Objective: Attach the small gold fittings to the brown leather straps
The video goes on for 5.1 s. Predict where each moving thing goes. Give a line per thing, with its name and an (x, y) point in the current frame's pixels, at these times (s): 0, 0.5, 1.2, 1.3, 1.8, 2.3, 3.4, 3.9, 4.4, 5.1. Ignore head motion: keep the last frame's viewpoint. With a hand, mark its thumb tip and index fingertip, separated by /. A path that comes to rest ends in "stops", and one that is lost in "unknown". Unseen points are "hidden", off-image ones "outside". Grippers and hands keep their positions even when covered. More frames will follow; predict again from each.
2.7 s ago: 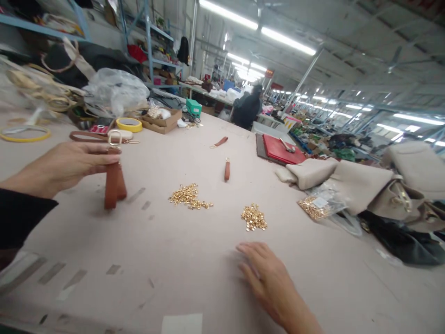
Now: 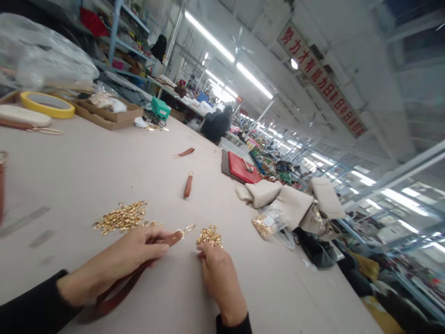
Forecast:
brown leather strap with gold clasp: (149, 255) (151, 259) (168, 243) (167, 244) (172, 245) (173, 239) (250, 321) hidden hidden hidden
brown leather strap with gold clasp: (2, 187) (2, 187) (2, 187) (2, 187) (2, 187) (2, 187) hidden hidden (46, 178) (147, 226)
right hand: (210, 258)/(198, 248) (211, 258)/(204, 253) (188, 249)/(182, 253) (189, 249)/(182, 253) (186, 248)/(189, 248) (181, 245)/(186, 235) (271, 312)/(260, 301) unknown

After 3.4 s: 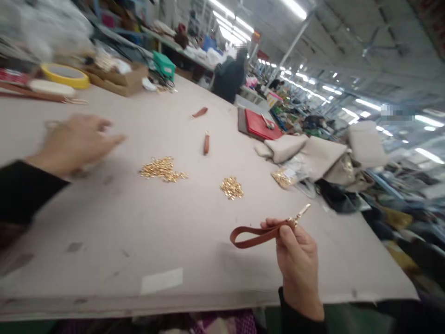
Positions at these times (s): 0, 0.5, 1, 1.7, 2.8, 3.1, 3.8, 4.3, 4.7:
brown leather strap with gold clasp: hidden hidden (88, 141) (174, 174) (180, 168) (181, 169) (181, 169) (187, 168) (198, 178)

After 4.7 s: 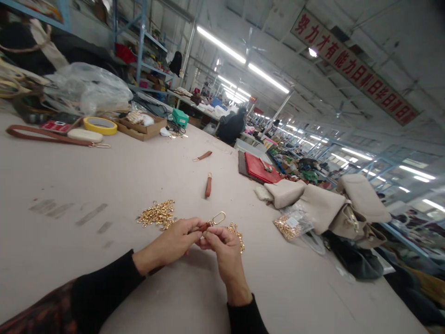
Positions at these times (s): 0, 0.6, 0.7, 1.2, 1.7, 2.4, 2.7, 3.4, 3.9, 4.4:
brown leather strap with gold clasp: (198, 229) (200, 232) (200, 232) (188, 241) (180, 255) (202, 239) (203, 241) (206, 245) (209, 249) (213, 253)
left hand: (206, 235)/(210, 236) (204, 237)/(208, 244) (205, 237)/(211, 242) (207, 232)/(213, 222) (210, 239)/(210, 239) (213, 239)/(212, 243) (207, 242)/(209, 248) (216, 250)/(213, 255) (216, 252)/(213, 261) (218, 260)/(227, 253)
right hand: (206, 233)/(205, 233) (206, 236)/(207, 238) (207, 235)/(211, 239) (222, 231)/(227, 227) (235, 259)/(230, 251) (219, 250)/(219, 249) (215, 250)/(212, 252) (216, 247)/(224, 242) (212, 252)/(201, 248) (222, 257)/(216, 250)

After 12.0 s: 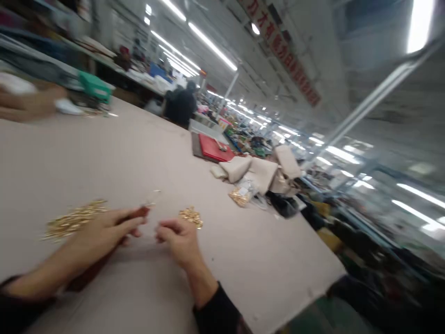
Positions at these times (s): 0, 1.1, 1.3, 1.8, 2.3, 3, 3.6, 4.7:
brown leather strap with gold clasp: (115, 237) (154, 236) (156, 235) (127, 260) (137, 262) (141, 257) (146, 255) (155, 239)
left hand: (149, 224)/(148, 218) (150, 238)/(152, 247) (154, 238)/(160, 243) (147, 225)/(144, 238) (155, 235)/(155, 239) (153, 235)/(156, 239) (153, 237)/(160, 239) (159, 238)/(168, 232)
right hand: (154, 231)/(154, 229) (152, 238)/(162, 238) (152, 236)/(162, 236) (195, 231)/(197, 226) (184, 234)/(178, 234) (160, 235)/(156, 238) (163, 234)/(160, 237) (154, 242)/(145, 239)

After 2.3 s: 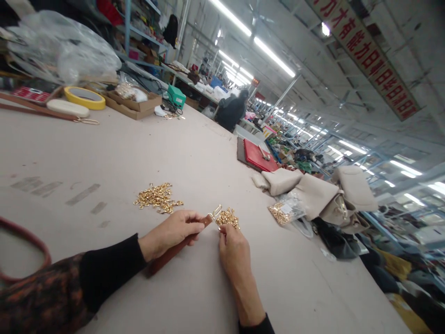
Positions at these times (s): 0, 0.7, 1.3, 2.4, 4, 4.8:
brown leather strap with gold clasp: (22, 249) (22, 249) (22, 249) hidden outside (41, 233)
brown leather strap with gold clasp: (181, 242) (181, 238) (186, 238) (201, 228) hidden hidden
left hand: (209, 227)/(206, 229) (206, 225)/(205, 230) (206, 227)/(209, 231) (211, 230)/(217, 227) (16, 199)/(10, 183) (107, 196)/(114, 184)
right hand: (225, 234)/(220, 231) (211, 228)/(208, 229) (213, 228)/(211, 229) (210, 233)/(201, 227) (231, 285)/(226, 278) (60, 277)/(73, 277)

